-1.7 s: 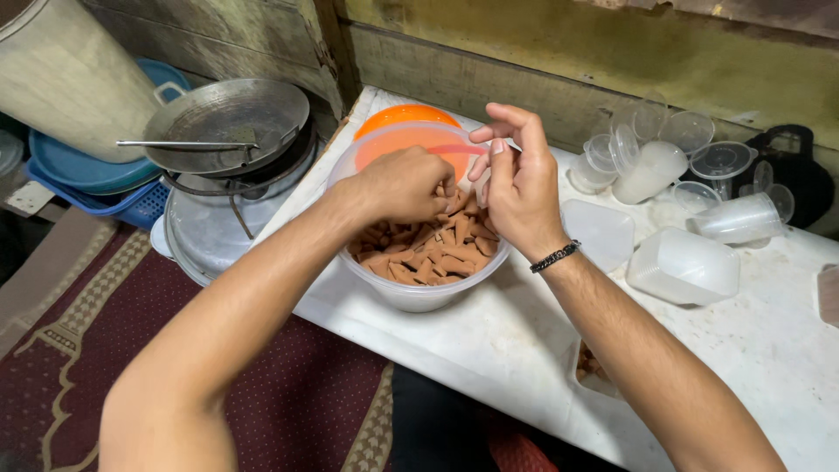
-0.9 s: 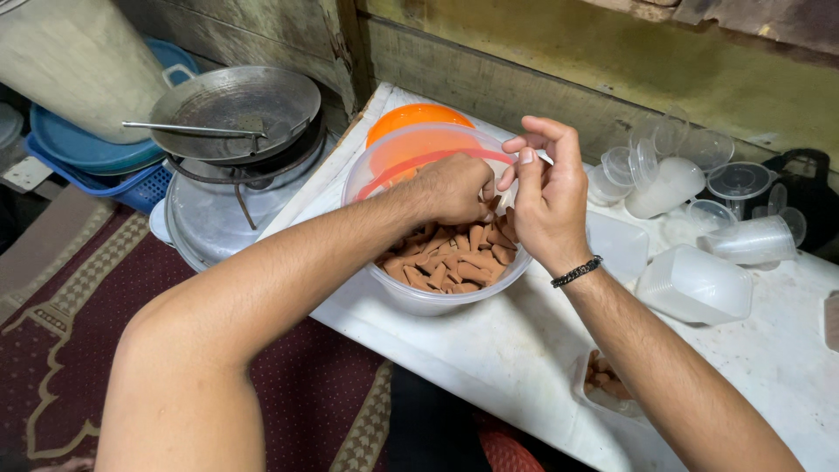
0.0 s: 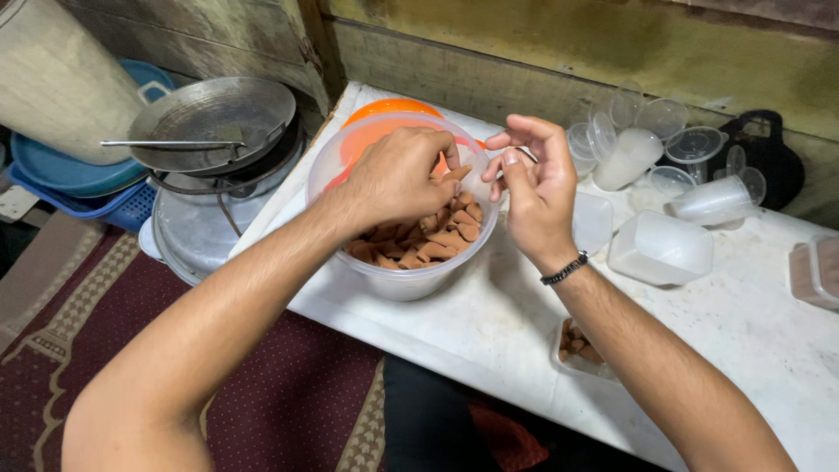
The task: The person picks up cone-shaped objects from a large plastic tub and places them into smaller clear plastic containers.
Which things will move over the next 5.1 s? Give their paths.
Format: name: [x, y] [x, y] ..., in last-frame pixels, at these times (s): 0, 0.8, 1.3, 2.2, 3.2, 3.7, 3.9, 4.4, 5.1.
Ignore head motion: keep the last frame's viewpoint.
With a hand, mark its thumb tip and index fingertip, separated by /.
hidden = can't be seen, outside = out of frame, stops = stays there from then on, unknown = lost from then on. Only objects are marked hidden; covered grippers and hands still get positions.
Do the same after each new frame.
brown incense cone: [455, 174] [629, 349] [602, 364] [582, 360] hidden hidden hidden hidden hidden
left hand: [454, 186]/[447, 171] [622, 358]/[620, 347] [574, 309]/[583, 303] [580, 318]/[586, 314] [565, 307]/[578, 287] [384, 181]/[395, 171] [372, 185]/[384, 179] [371, 230]/[367, 221] [390, 235]/[380, 219]
right hand: [510, 152]/[513, 120] [644, 359]/[641, 349] [615, 369]/[609, 360] [594, 365]/[587, 360] [605, 294]/[599, 287] [462, 204]/[454, 203] [427, 173]/[415, 170] [429, 180]/[418, 169] [431, 180]/[419, 167]

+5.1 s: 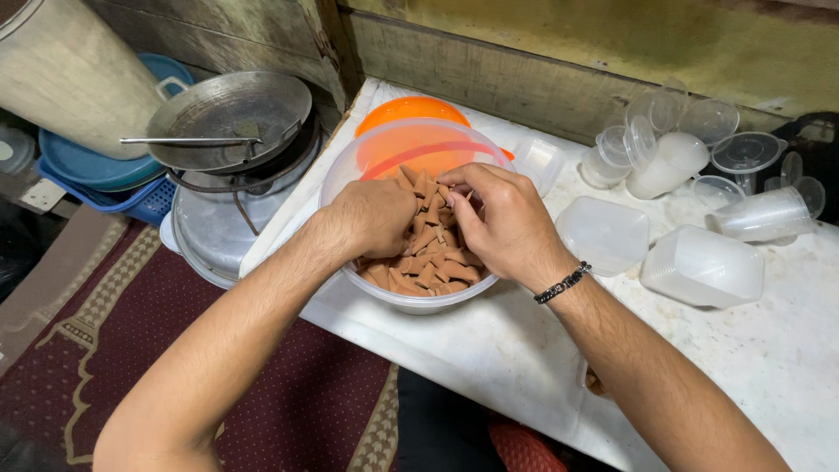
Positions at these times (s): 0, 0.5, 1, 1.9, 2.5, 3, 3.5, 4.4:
brown incense cone: hidden hidden [664, 346] [646, 396] [629, 393] stops
left hand: [408, 247]/[398, 229] [415, 212]/[408, 213] [670, 359]/[678, 344] [609, 337]/[621, 321] [609, 339]/[622, 326] [611, 339]/[623, 327] [614, 338]/[623, 323] [419, 228]/[418, 218]
right hand: [454, 195]/[441, 181] [480, 182]/[470, 168] [676, 358]/[659, 346] [661, 403]/[648, 396] [644, 398]/[636, 398] [646, 401]/[635, 398] [664, 399]/[654, 392] [473, 183]/[449, 159]

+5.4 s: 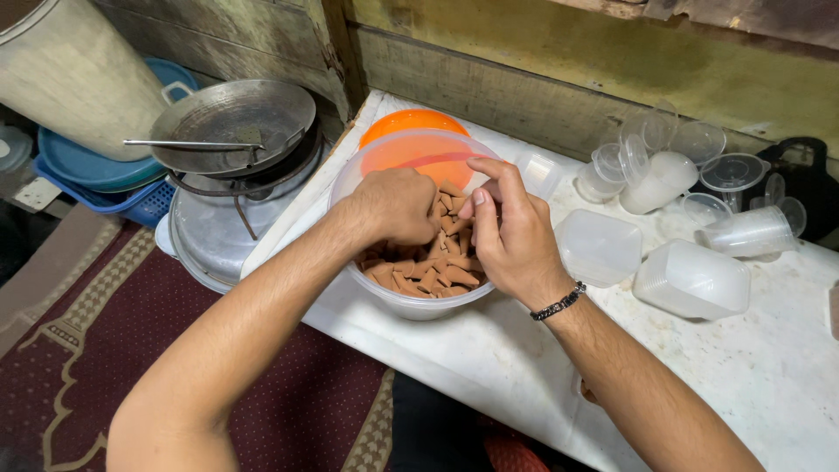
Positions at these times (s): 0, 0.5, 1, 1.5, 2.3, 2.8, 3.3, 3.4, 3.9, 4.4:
brown incense cone: hidden hidden [697, 361] [699, 391] [628, 407] stops
left hand: [433, 225]/[419, 225] [522, 217]/[512, 217] [712, 377]/[722, 369] [610, 333]/[618, 321] [613, 342]/[620, 332] [613, 343]/[620, 335] [610, 337]/[616, 324] [619, 346]/[627, 333] [468, 228]/[479, 219] [391, 242]/[387, 229]
right hand: [486, 191]/[471, 166] [589, 226]/[591, 200] [711, 394]/[713, 376] [731, 408]/[734, 399] [649, 413]/[648, 418] [652, 417]/[649, 418] [663, 412]/[658, 408] [665, 405]/[655, 397] [521, 261]/[515, 251] [448, 225]/[432, 214]

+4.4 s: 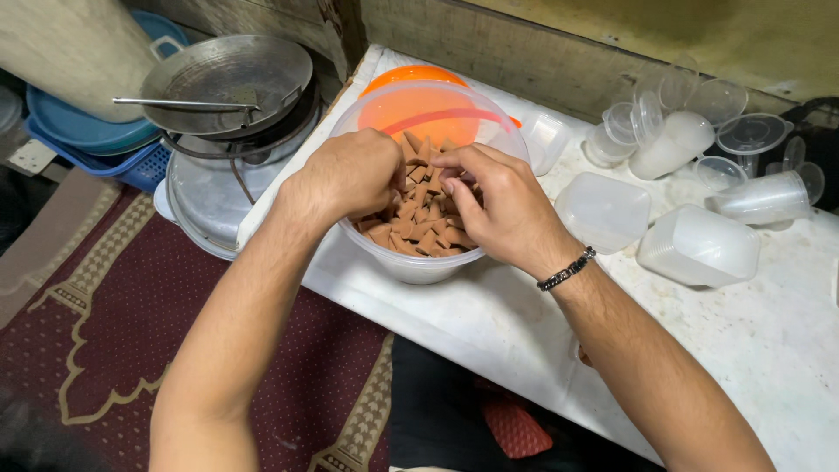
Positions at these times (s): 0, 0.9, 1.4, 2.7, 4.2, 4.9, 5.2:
brown incense cone: hidden hidden [713, 309] hidden hidden [646, 341] [649, 341]
left hand: [392, 201]/[388, 188] [463, 179]/[472, 167] [705, 297]/[717, 287] [640, 336]/[662, 296] stops
right hand: [452, 181]/[435, 169] [538, 193]/[539, 170] [728, 328]/[744, 311] [658, 356]/[656, 359] [662, 350]/[666, 358] [660, 349]/[665, 357] [667, 353]/[673, 361]

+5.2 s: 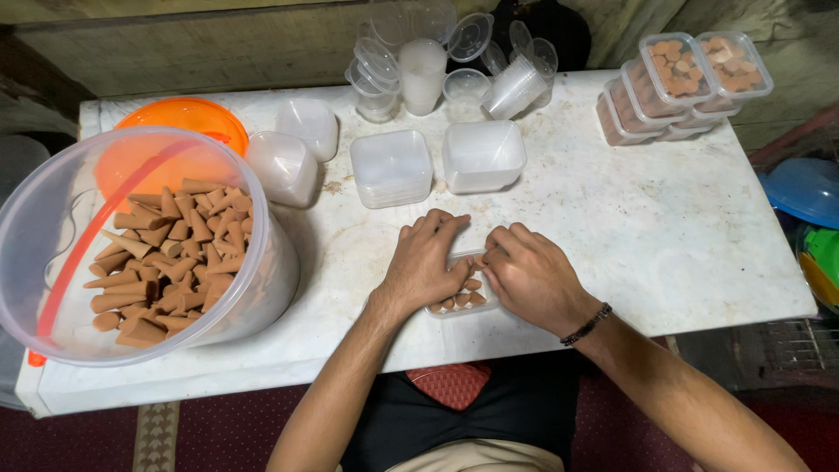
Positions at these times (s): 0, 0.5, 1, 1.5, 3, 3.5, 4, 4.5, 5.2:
brown incense cone: hidden hidden hidden hidden [473, 267] [478, 273] [483, 277] stops
left hand: [464, 263]/[466, 221] [257, 283]/[269, 243] [168, 270]/[170, 256] [250, 221]/[234, 203] [478, 272]/[475, 249] [469, 285]/[467, 221] [465, 288]/[462, 214] stops
right hand: [490, 267]/[499, 269] [330, 263]/[324, 248] [182, 170]/[129, 153] [211, 153]/[165, 117] [487, 270]/[482, 268] [498, 286]/[496, 287] stops

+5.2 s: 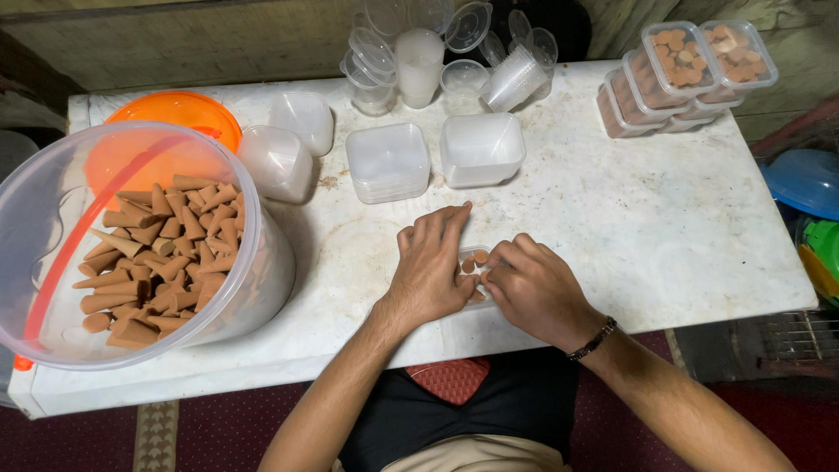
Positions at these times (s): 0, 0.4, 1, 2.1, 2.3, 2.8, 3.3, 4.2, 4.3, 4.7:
brown incense cone: hidden hidden hidden hidden hidden hidden hidden [502, 252] [512, 262] [491, 284]
left hand: [469, 282]/[468, 207] [454, 269]/[452, 202] [169, 270]/[145, 226] [204, 224]/[191, 212] [209, 214]/[194, 204] [211, 204]/[204, 195] [172, 212]/[153, 204] [468, 268]/[465, 255] [470, 269]/[465, 252] [476, 291]/[471, 230]
right hand: [494, 283]/[496, 281] [517, 272]/[514, 262] [319, 260]/[320, 244] [149, 178]/[112, 164] [150, 180]/[113, 166] [151, 180]/[108, 166] [163, 157]/[137, 141] [521, 258]/[519, 252] [530, 265]/[528, 262] [512, 295]/[507, 291]

